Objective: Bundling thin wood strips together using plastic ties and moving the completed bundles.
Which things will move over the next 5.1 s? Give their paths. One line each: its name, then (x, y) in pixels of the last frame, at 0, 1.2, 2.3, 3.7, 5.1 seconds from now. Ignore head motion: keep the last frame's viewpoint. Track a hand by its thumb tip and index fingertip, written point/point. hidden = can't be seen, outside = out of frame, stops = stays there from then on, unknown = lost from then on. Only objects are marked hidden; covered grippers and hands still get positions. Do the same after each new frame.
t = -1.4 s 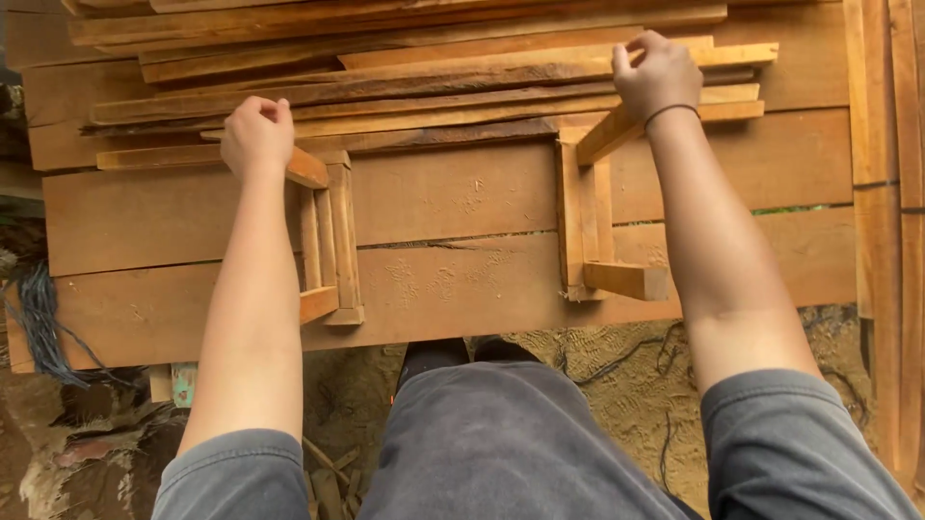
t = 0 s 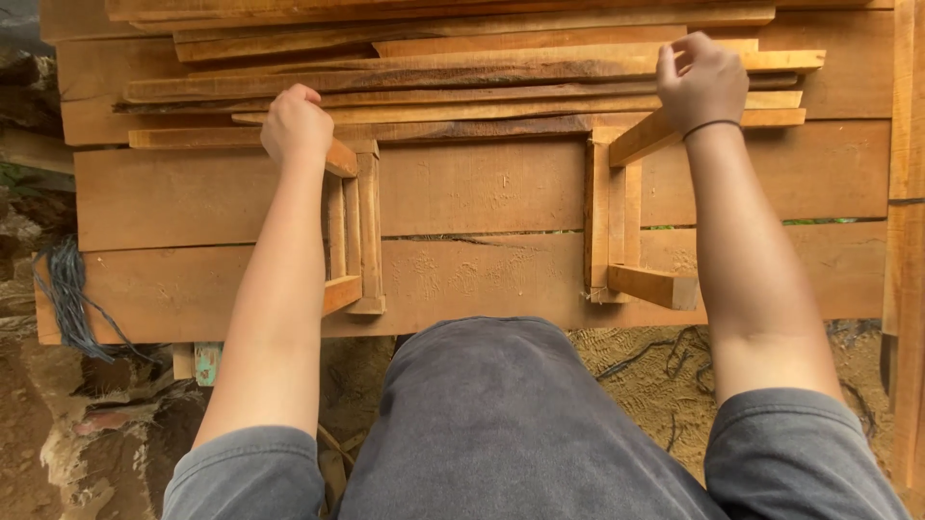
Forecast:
long orange wood strip: hidden hidden (485, 44) (519, 142) (508, 166)
pale whitish wood strip: hidden outside (473, 79) hidden hidden
left hand: (305, 112)/(315, 104) outside (441, 34)/(426, 37) (426, 152)/(430, 136) (472, 187)/(462, 162)
right hand: (670, 49)/(674, 52) outside (505, 42)/(536, 25) (544, 136)/(546, 132) (540, 185)/(558, 168)

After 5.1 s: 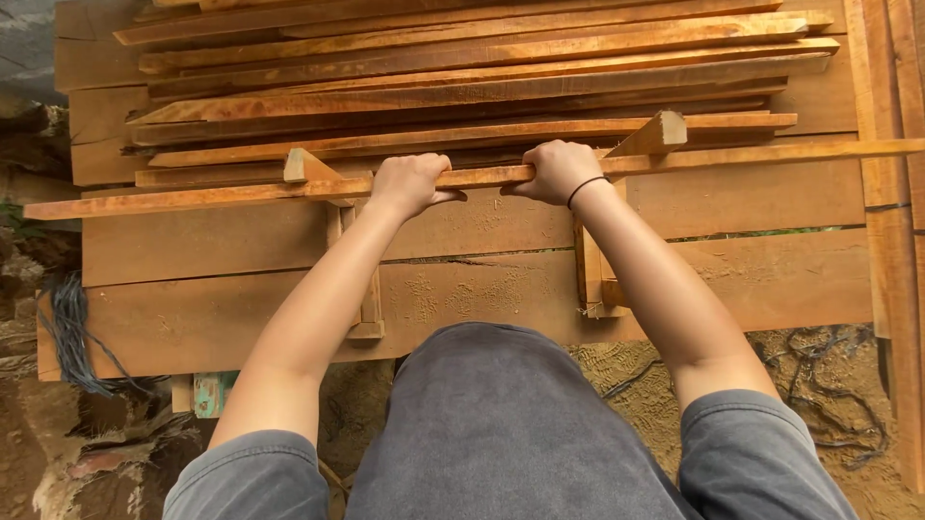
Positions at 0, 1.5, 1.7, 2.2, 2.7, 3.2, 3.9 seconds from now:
long orange wood strip: (484, 178) (473, 220) (473, 222) (471, 230) (475, 243) (472, 265) (472, 266)
left hand: (451, 199)/(441, 175) (459, 235)/(444, 220) (457, 239)/(438, 223) (456, 233)/(444, 231) (451, 259)/(443, 242) (443, 277)/(437, 258) (454, 274)/(443, 259)
right hand: (515, 194)/(532, 179) (493, 227)/(509, 213) (496, 233)/(513, 216) (489, 227)/(508, 224) (494, 251)/(510, 233) (500, 274)/(514, 254) (488, 273)/(508, 257)

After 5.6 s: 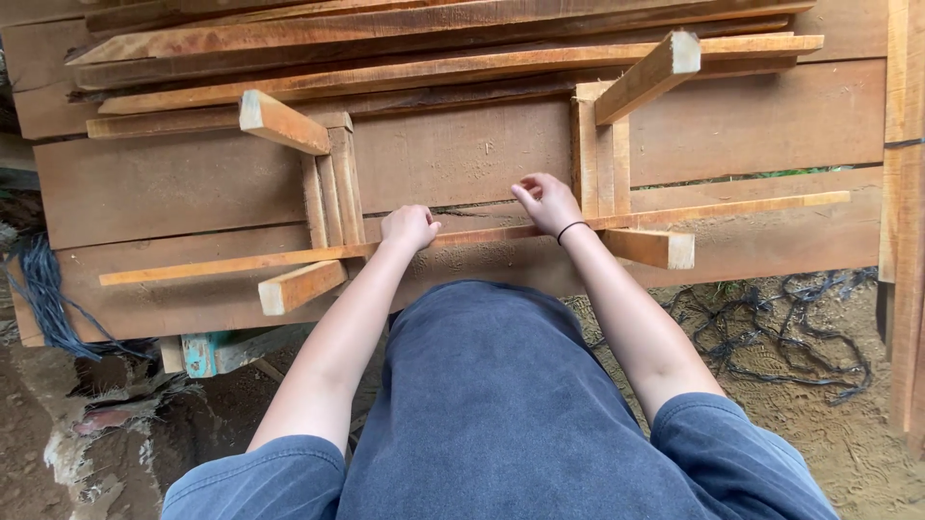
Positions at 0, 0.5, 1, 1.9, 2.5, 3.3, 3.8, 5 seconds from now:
orange wood strip with slanted tip: (465, 66) (466, 67) (476, 16) (476, 120) (471, 145) (473, 161) (476, 182) (473, 195)
left hand: (437, 226)/(430, 229) (410, 112)/(402, 80) (395, 47)/(391, 25) (391, 144)/(388, 121) (403, 175)/(408, 161) (423, 177)/(411, 164) (420, 203)/(411, 189) (427, 203)/(410, 191)
right hand: (514, 191)/(522, 184) (531, 98)/(545, 61) (549, 31)/(565, 7) (561, 127)/(569, 97) (532, 156)/(538, 135) (521, 170)/(537, 147) (531, 194)/(546, 172) (522, 192)/(541, 177)

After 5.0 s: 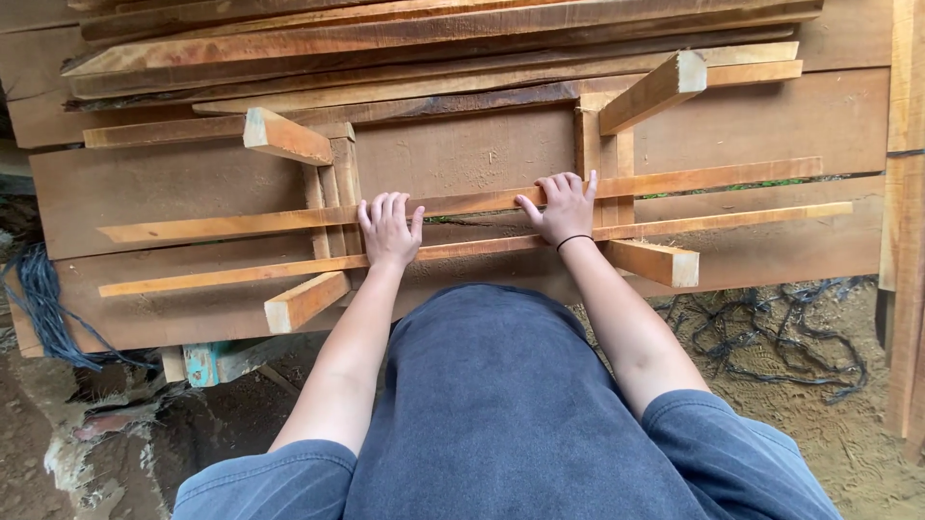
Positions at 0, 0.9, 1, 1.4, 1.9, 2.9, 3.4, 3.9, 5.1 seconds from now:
orange wood strip with slanted tip: (470, 204) (471, 216) (472, 219) (476, 235) (479, 236) (477, 216) stops
brown wood strip with pointed end: (460, 27) (460, 27) (460, 27) (460, 27) (460, 27) (460, 27) (460, 22) outside (475, 140)
left hand: (423, 210)/(406, 198) (423, 210)/(409, 215) (424, 211)/(410, 218) (418, 226)/(413, 233) (426, 262)/(417, 231) (414, 132)/(407, 125) (395, 39)/(395, 13) outside (397, 161)/(402, 142)
right hand: (518, 199)/(537, 184) (518, 201)/(538, 199) (519, 202)/(541, 199) (522, 214)/(540, 220) (513, 252)/(528, 220) (519, 98)/(536, 83) (554, 26)/outside outside (546, 150)/(542, 134)

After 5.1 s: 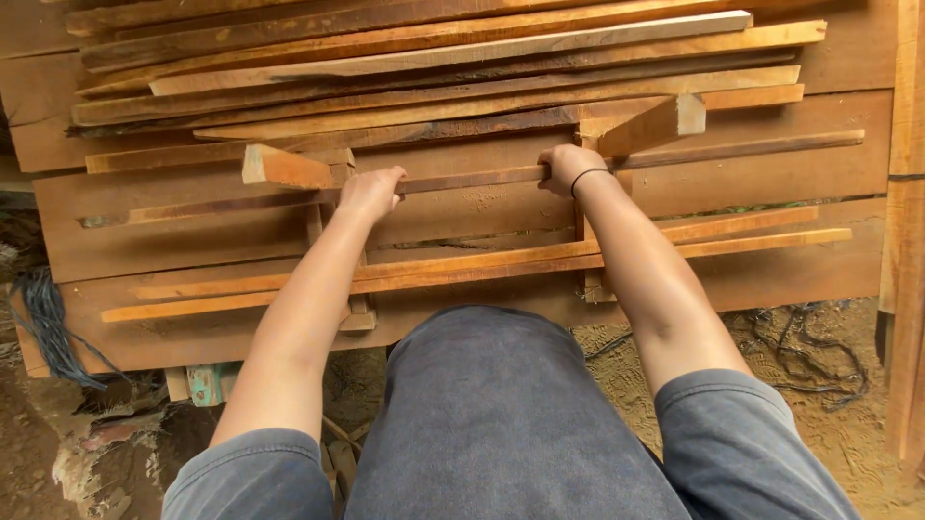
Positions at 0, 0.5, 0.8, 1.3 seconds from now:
brown wood strip with pointed end: (474, 179) (470, 189) (473, 194) (468, 212)
left hand: (395, 199)/(400, 180) (412, 206)/(405, 192) (421, 210)/(409, 192) (414, 238)/(407, 221)
right hand: (548, 189)/(543, 170) (542, 193)/(544, 177) (519, 200)/(541, 180) (525, 227)/(545, 203)

